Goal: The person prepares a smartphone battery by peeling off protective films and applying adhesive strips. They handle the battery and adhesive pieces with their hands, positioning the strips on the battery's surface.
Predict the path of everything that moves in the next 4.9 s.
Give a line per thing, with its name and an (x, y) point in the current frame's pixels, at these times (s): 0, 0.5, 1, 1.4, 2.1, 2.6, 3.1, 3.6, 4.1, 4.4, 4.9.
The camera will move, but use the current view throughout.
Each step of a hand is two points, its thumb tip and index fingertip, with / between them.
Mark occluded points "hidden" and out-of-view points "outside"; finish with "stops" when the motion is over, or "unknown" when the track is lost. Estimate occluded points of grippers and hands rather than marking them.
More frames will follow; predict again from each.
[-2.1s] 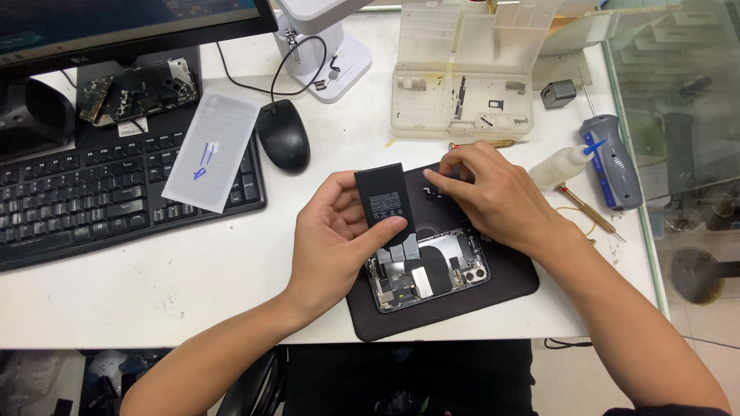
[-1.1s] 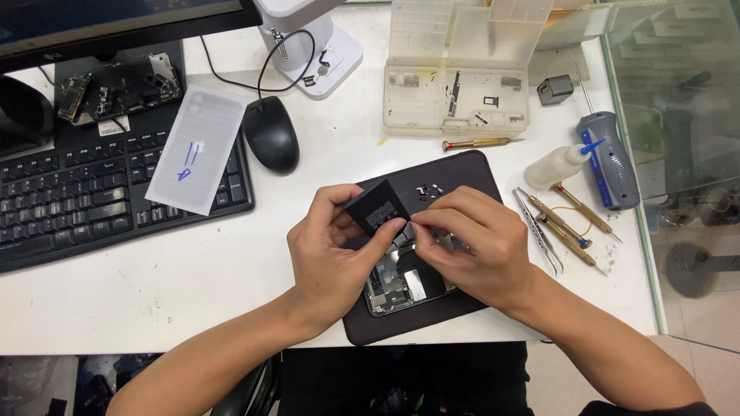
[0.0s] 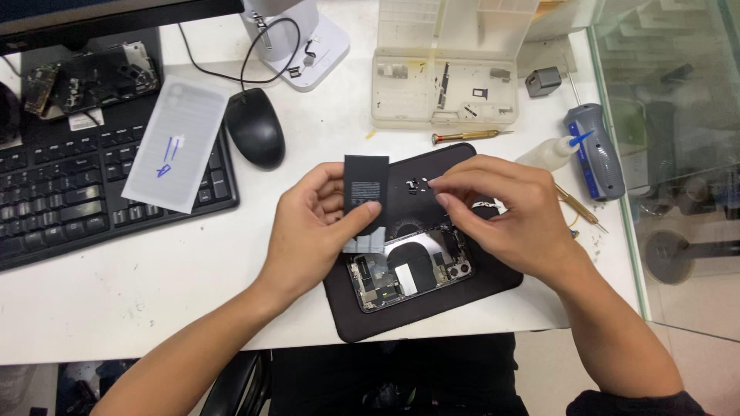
black phone battery: (365, 202) (353, 192) (372, 259) (394, 284) (413, 274) (439, 279) (451, 284) (425, 280) stops
opened smartphone housing: (410, 267) (412, 266) (389, 198) (393, 204) (393, 204) (393, 204) (393, 204) (393, 204) (393, 204) (393, 204) (404, 199)
white stretchy adhesive strip: (378, 239) (349, 235) hidden hidden hidden hidden hidden hidden hidden hidden hidden
left hand: (376, 209)/(371, 175) (362, 194)/(366, 173) (379, 264)/(385, 232) (400, 287)/(399, 257) (413, 274)/(411, 245) (438, 275)/(438, 250) (445, 294)/(445, 254) (547, 396)/(569, 359) outside/(633, 409) (561, 353)/(596, 327) (381, 237)/(381, 168)
right hand: (446, 198)/(438, 184) (424, 303)/(392, 244) (428, 244)/(431, 204) (519, 247)/(518, 224) (496, 253)/(497, 232) (574, 283)/(581, 262) (651, 227)/(672, 203) (687, 334)/(690, 322) (570, 263)/(574, 253) (633, 283)/(640, 273) (683, 364)/(688, 358)

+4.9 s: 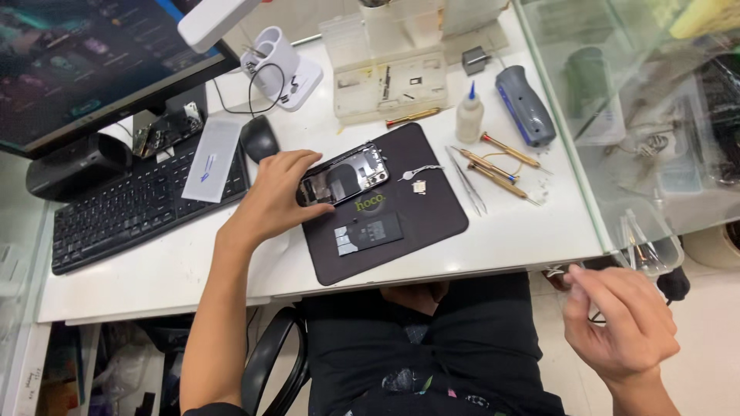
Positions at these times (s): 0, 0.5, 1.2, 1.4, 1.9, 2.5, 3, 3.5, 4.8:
black phone battery: (369, 233) (369, 233) (341, 241) (350, 229) (358, 237) (364, 240) stops
opened smartphone housing: (342, 178) (331, 182) (321, 180) stops
small black and silver pry card: hidden hidden (338, 232) (355, 239) (346, 239) (349, 243) (352, 246) stops
left hand: (329, 212)/(319, 157) (337, 211)/(326, 181) (355, 254)/(355, 225) (348, 270)/(339, 219) (334, 269)/(329, 241) (332, 274)/(338, 247) (334, 279)/(343, 251) stops
right hand: (586, 276)/(581, 266) (440, 207)/(425, 197) (367, 255)/(364, 229) (384, 256)/(381, 230) (376, 252)/(383, 235) (379, 258)/(384, 245) (383, 258)/(388, 247) (382, 261)/(387, 251) (380, 261)/(385, 254)

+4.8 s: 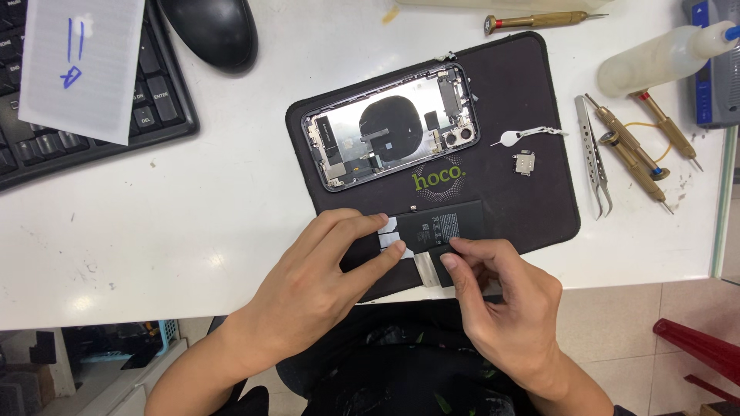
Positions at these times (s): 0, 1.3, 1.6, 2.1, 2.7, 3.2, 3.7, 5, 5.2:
black phone battery: (431, 229) (432, 228) (434, 228) (436, 228) (434, 245) (446, 244) (427, 234) stops
small black and silver pry card: (434, 268) (436, 266) (436, 265) (513, 237) (595, 214) stops
white stretchy adhesive strip: hidden hidden hidden hidden hidden hidden (448, 271) (448, 286) (449, 284)
right hand: (448, 257)/(455, 247) (451, 251)/(456, 242) (447, 248)/(453, 238) (526, 220)/(536, 211) (452, 272)/(453, 216) (472, 261)/(461, 208) (474, 270)/(487, 261) (462, 268)/(476, 269) (464, 286)/(475, 278)

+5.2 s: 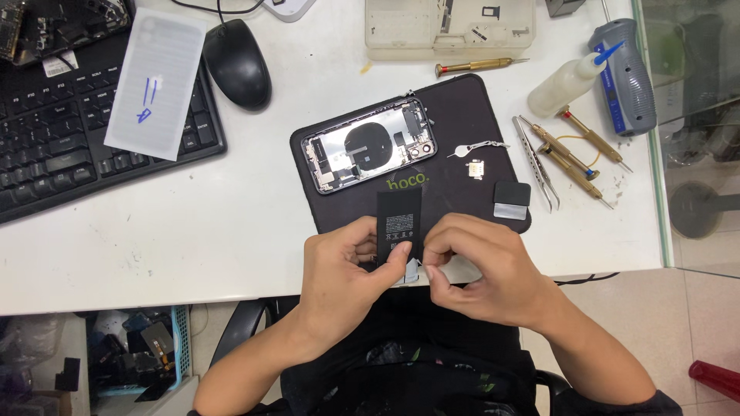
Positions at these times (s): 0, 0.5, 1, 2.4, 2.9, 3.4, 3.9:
black phone battery: (399, 233) (392, 227) (399, 228) (410, 224) (403, 217) (403, 214) (407, 225)
white stretchy adhesive strip: (416, 268) (411, 262) (415, 262) (465, 209) (451, 257) (432, 266) (443, 263)
left hand: (406, 247)/(386, 259) (404, 239)/(402, 231) (408, 240)/(400, 243) (418, 234)/(392, 251) (412, 226)/(405, 232) (415, 226)/(413, 218) (425, 275)/(417, 220)
right hand: (429, 270)/(432, 258) (413, 260)/(421, 243) (419, 247)/(430, 240) (514, 142)/(526, 153) (497, 234)/(504, 237) (454, 306)/(450, 285) (442, 268)/(459, 265)

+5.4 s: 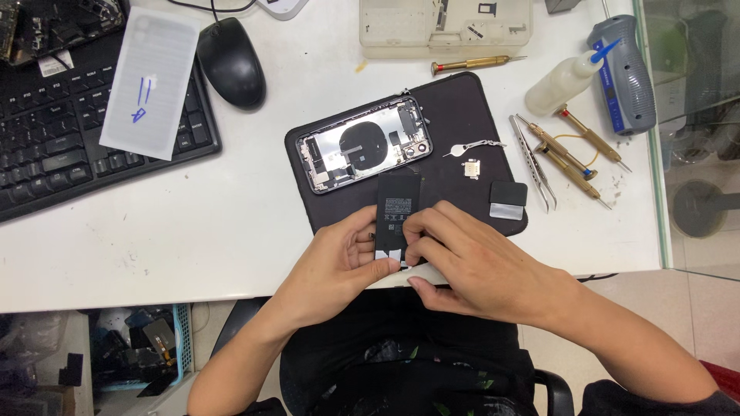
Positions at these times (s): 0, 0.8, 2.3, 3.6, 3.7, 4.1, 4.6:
black phone battery: (397, 220) (397, 217) (396, 218) (380, 211) stops
white stretchy adhesive strip: (405, 265) (405, 260) (409, 263) (411, 264) (413, 265) (411, 267) (424, 263)
left hand: (400, 261)/(406, 210) (399, 258)/(403, 210) (399, 258)/(405, 213) (392, 253)/(392, 219) stops
right hand: (414, 286)/(418, 261) (411, 267)/(419, 258) (416, 267)/(419, 257) (441, 285)/(452, 277) (434, 292)/(448, 284) (425, 280)/(428, 272) (431, 271)/(430, 253)

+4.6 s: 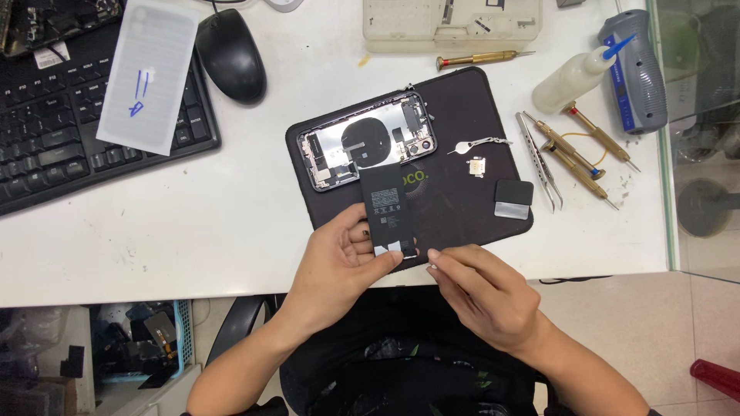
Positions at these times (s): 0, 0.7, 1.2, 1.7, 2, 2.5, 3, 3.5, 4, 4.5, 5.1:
black phone battery: (387, 211) (389, 209) (394, 211) (395, 218) (379, 202) (384, 210) (388, 217) (389, 221) (364, 199) (370, 208) (351, 206)
white stretchy adhesive strip: (425, 263) (410, 252) (413, 257) (422, 271) hidden hidden hidden hidden hidden hidden hidden
left hand: (398, 253)/(396, 212) (401, 250)/(401, 215) (405, 253)/(404, 223) (402, 256)/(406, 221) (393, 242)/(395, 201) (401, 250)/(401, 213) (408, 259)/(402, 225) (408, 266)/(404, 232) (385, 243)/(378, 209) (394, 250)/(386, 216) (376, 249)/(370, 209)
right hand: (432, 271)/(432, 253) (411, 263)/(410, 250) (416, 265)/(417, 255) (420, 286)/(426, 271) (426, 274)/(431, 267) (422, 257)/(426, 249) (424, 253)/(434, 252) (423, 261)/(436, 260) (461, 246)/(467, 242) (419, 252)/(426, 241) (457, 222)/(456, 212)

